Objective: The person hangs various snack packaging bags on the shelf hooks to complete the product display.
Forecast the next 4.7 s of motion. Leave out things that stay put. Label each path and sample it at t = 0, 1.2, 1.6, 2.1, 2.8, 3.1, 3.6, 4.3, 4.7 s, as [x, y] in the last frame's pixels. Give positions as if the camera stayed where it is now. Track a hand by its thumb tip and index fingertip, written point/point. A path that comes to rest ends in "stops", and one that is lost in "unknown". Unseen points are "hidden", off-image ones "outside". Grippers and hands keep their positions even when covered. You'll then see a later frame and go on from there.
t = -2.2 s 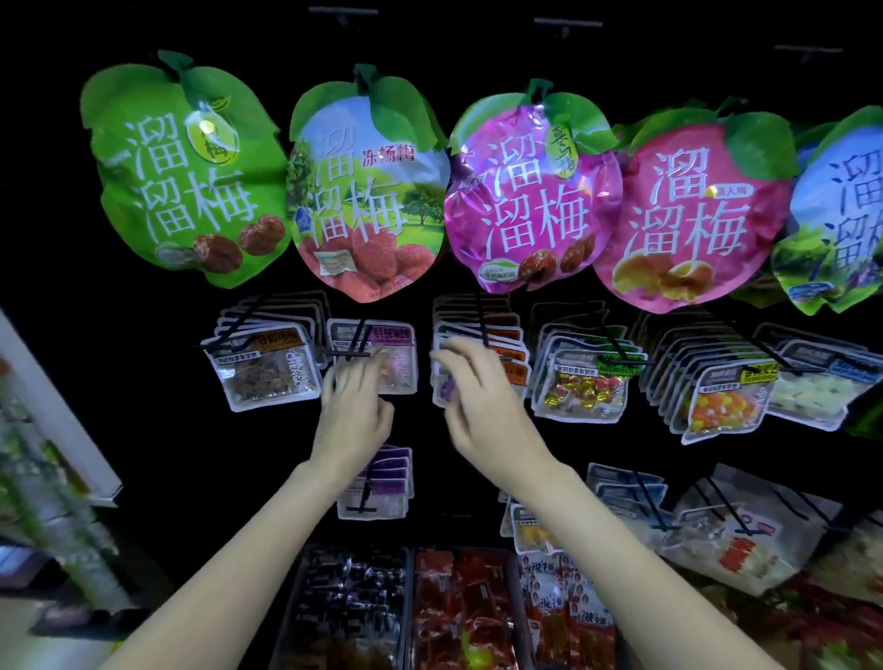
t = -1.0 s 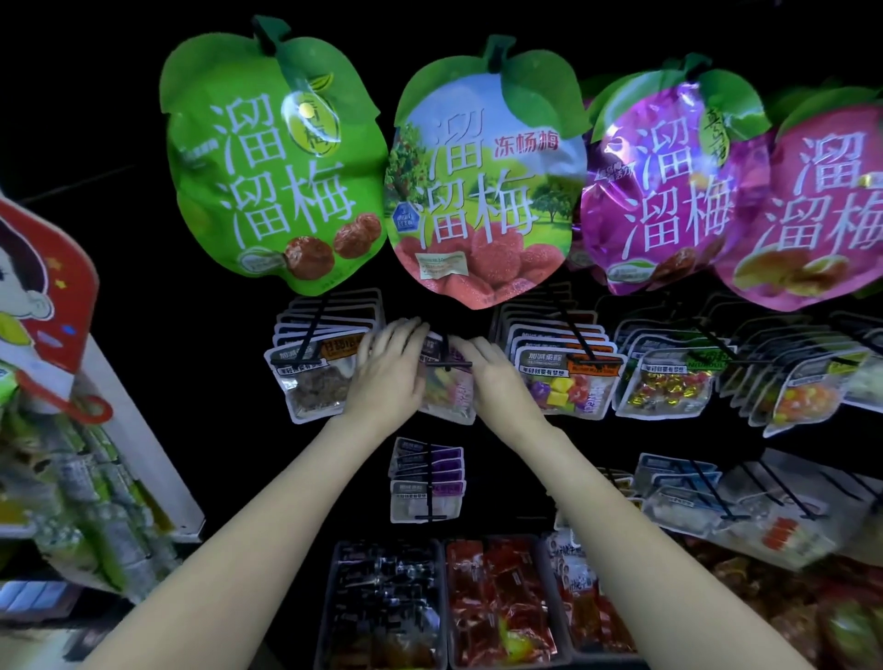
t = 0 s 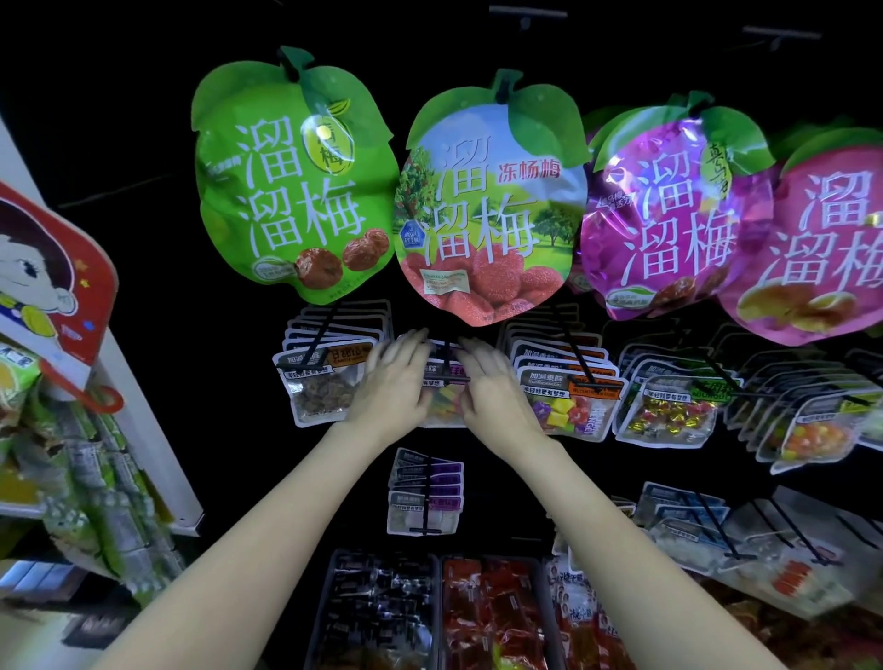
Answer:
pink-label gummy worm bag: [444, 394] [426, 388] stops
brown-label dried plum bag: [323, 385] [337, 390] [334, 397] [338, 406] [343, 385] [336, 406] [340, 391] [339, 397] [339, 407]
left hand: [426, 381]/[431, 335] [305, 374]/[308, 345] [297, 389]/[307, 359] [304, 391]/[304, 356] [313, 384]/[314, 361] [311, 385]/[310, 353] [333, 374]/[330, 314] [326, 368]/[328, 328] [314, 387]/[310, 364]
right hand: [470, 396]/[459, 352] [358, 382]/[328, 336] [351, 393]/[338, 360] [352, 381]/[344, 335] [330, 363]/[346, 337] [330, 361]/[344, 334] [335, 320]/[346, 329] [337, 334]/[342, 342] [334, 353]/[341, 326]

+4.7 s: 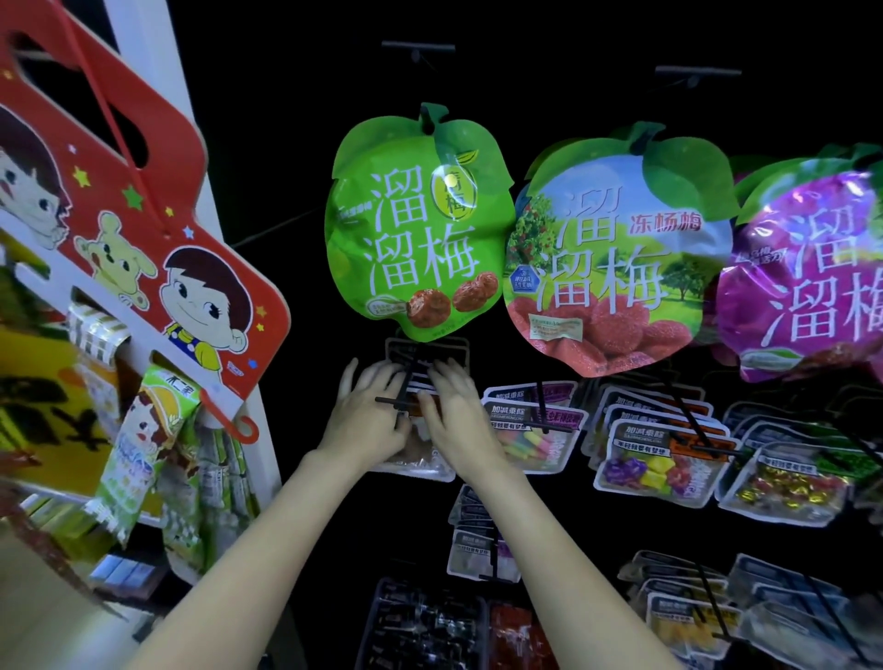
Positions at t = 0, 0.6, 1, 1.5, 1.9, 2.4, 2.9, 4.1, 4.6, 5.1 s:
left hand: [402, 420]/[395, 395] [410, 398]/[414, 363] [406, 411]/[401, 371] [389, 430]/[387, 387] [386, 437]/[389, 385] [386, 426]/[390, 372] [377, 437]/[382, 387] [466, 577]/[469, 520] [477, 577]/[486, 526] [459, 598]/[473, 541]
right hand: [423, 387]/[429, 360] [415, 384]/[428, 377] [420, 389]/[428, 370] [419, 399]/[425, 367] [424, 418]/[427, 373] [428, 428]/[432, 370] [443, 447]/[438, 386] [508, 603]/[502, 543] [513, 585]/[502, 546] [498, 531]/[495, 522]

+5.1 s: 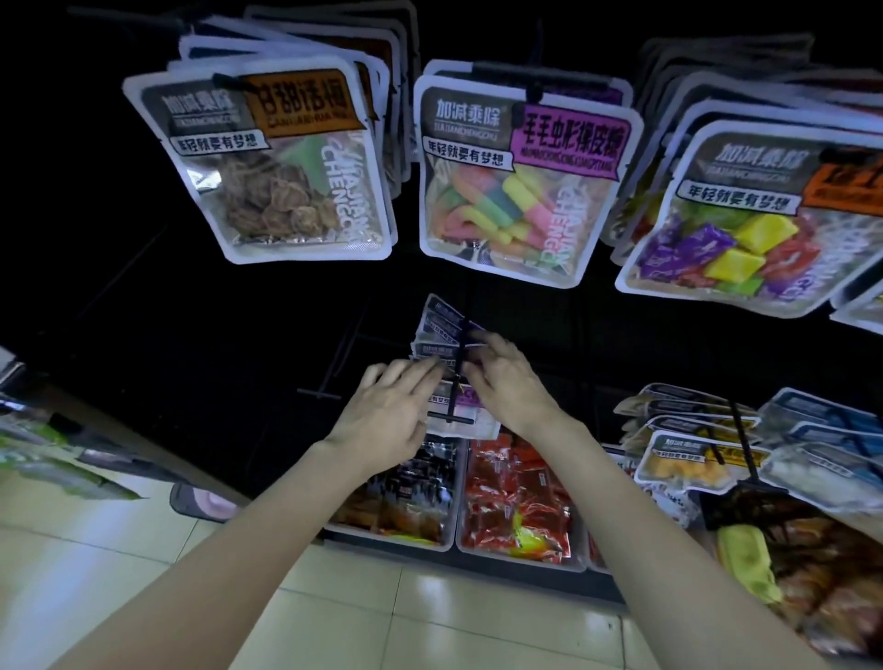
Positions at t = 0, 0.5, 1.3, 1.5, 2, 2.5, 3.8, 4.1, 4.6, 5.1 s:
yellow-label mango candy bag: [690, 463] [690, 463] [690, 463] [690, 463] [690, 463] [690, 463] [680, 472] [666, 465] [654, 460] [614, 446]
left hand: [410, 436]/[431, 372] [406, 442]/[437, 381] [438, 391]/[451, 329] [433, 389]/[447, 330] [427, 393]/[437, 331] [502, 441]/[511, 391] [713, 472]/[708, 392] [702, 478]/[706, 404] [691, 490]/[699, 414] [843, 505]/[861, 441]
right hand: [465, 360]/[464, 350] [459, 371]/[462, 348] [497, 337]/[472, 331] [504, 338]/[476, 324] [510, 354]/[489, 323] [744, 490]/[716, 443] [775, 465]/[760, 401] [773, 486]/[757, 421] [772, 489]/[751, 433] outside

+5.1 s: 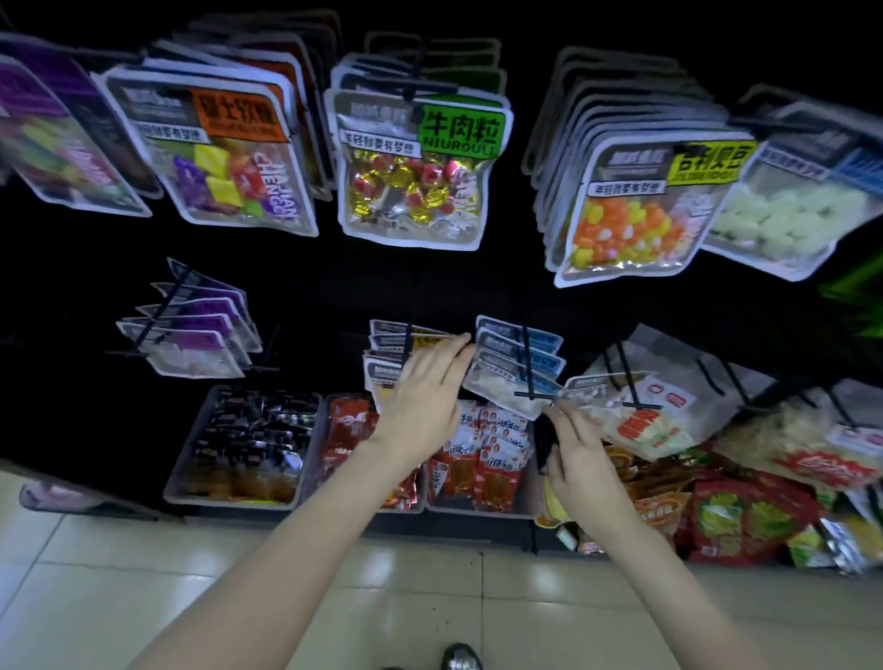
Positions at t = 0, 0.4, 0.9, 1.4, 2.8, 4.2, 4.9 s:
yellow-label mango candy bag: [385, 384] [385, 384] [385, 384] [385, 384] [404, 394] [411, 391] [413, 389]
left hand: [453, 394]/[468, 342] [497, 391]/[505, 328] [506, 410]/[506, 355] [499, 405]/[502, 343] [375, 399]/[384, 347] [386, 386]/[392, 335] [391, 391]/[391, 328]
right hand: [555, 451]/[544, 408] [536, 391]/[539, 332] [543, 398]/[531, 355] [561, 359]/[539, 320] [433, 392]/[418, 353] [432, 373]/[417, 352] [427, 378]/[419, 347]

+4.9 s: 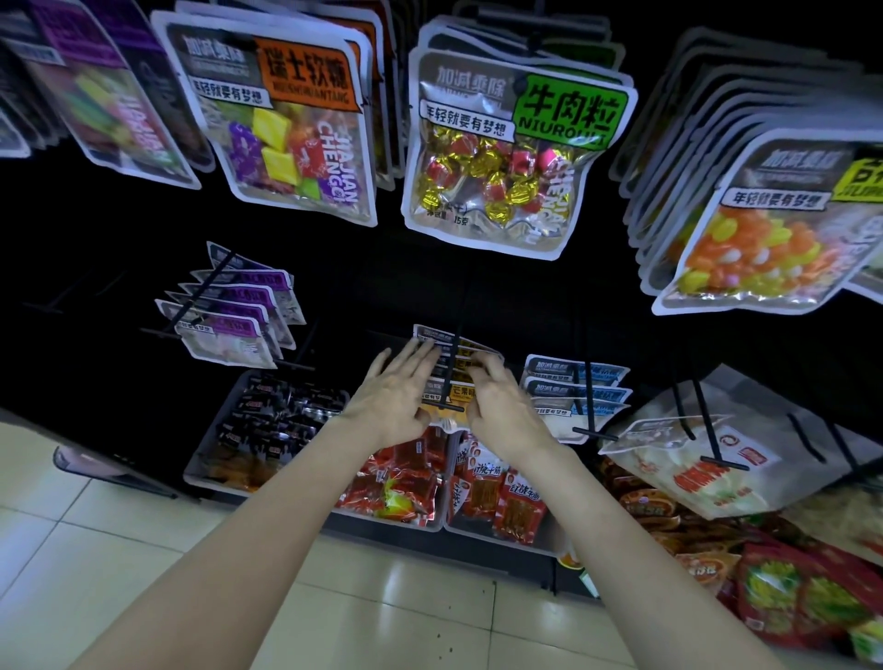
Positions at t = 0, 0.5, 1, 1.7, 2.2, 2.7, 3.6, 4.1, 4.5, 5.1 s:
yellow-label mango candy bag: [446, 401] [448, 403] [451, 402] [397, 493] [397, 493] [394, 478] [446, 423] [454, 413] [454, 405] [436, 403]
left hand: [430, 406]/[437, 337] [420, 425]/[433, 355] [418, 426]/[434, 360] [362, 455]/[372, 389] [364, 513]/[361, 468] [354, 525]/[355, 489] [427, 396]/[426, 394] [432, 380]/[431, 367] [436, 399]/[432, 350] [398, 402]/[396, 348]
right hand: [472, 396]/[465, 361] [475, 424]/[464, 368] [475, 424]/[460, 372] [481, 458]/[468, 409] [422, 513]/[410, 490] [404, 498]/[392, 483] [452, 408]/[450, 414] [465, 389]/[466, 395] [462, 398]/[478, 361] [474, 430]/[480, 382]

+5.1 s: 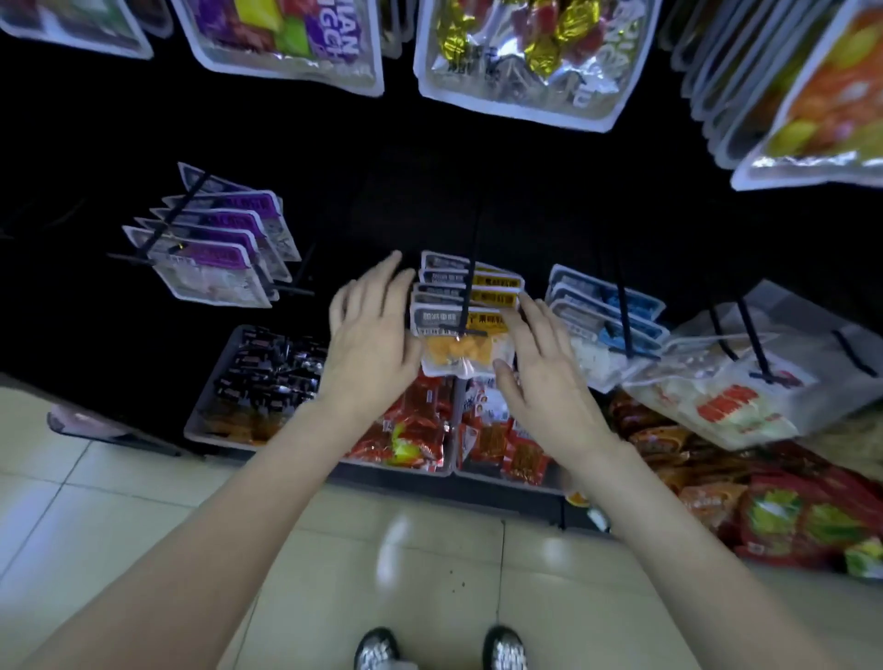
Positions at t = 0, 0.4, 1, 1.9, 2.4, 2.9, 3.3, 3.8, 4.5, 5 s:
translucent white snack bag with red print: [745, 380] [745, 380] [733, 367] [801, 376] [862, 388] outside stops
left hand: [412, 326]/[406, 267] [583, 374]/[584, 319] [834, 441]/[827, 365] [772, 390]/[762, 310] [768, 391]/[753, 321] outside outside outside outside outside
right hand: [496, 356]/[501, 304] [762, 465]/[747, 402] outside [848, 407]/[836, 299] [864, 403]/[834, 327] outside outside outside outside outside

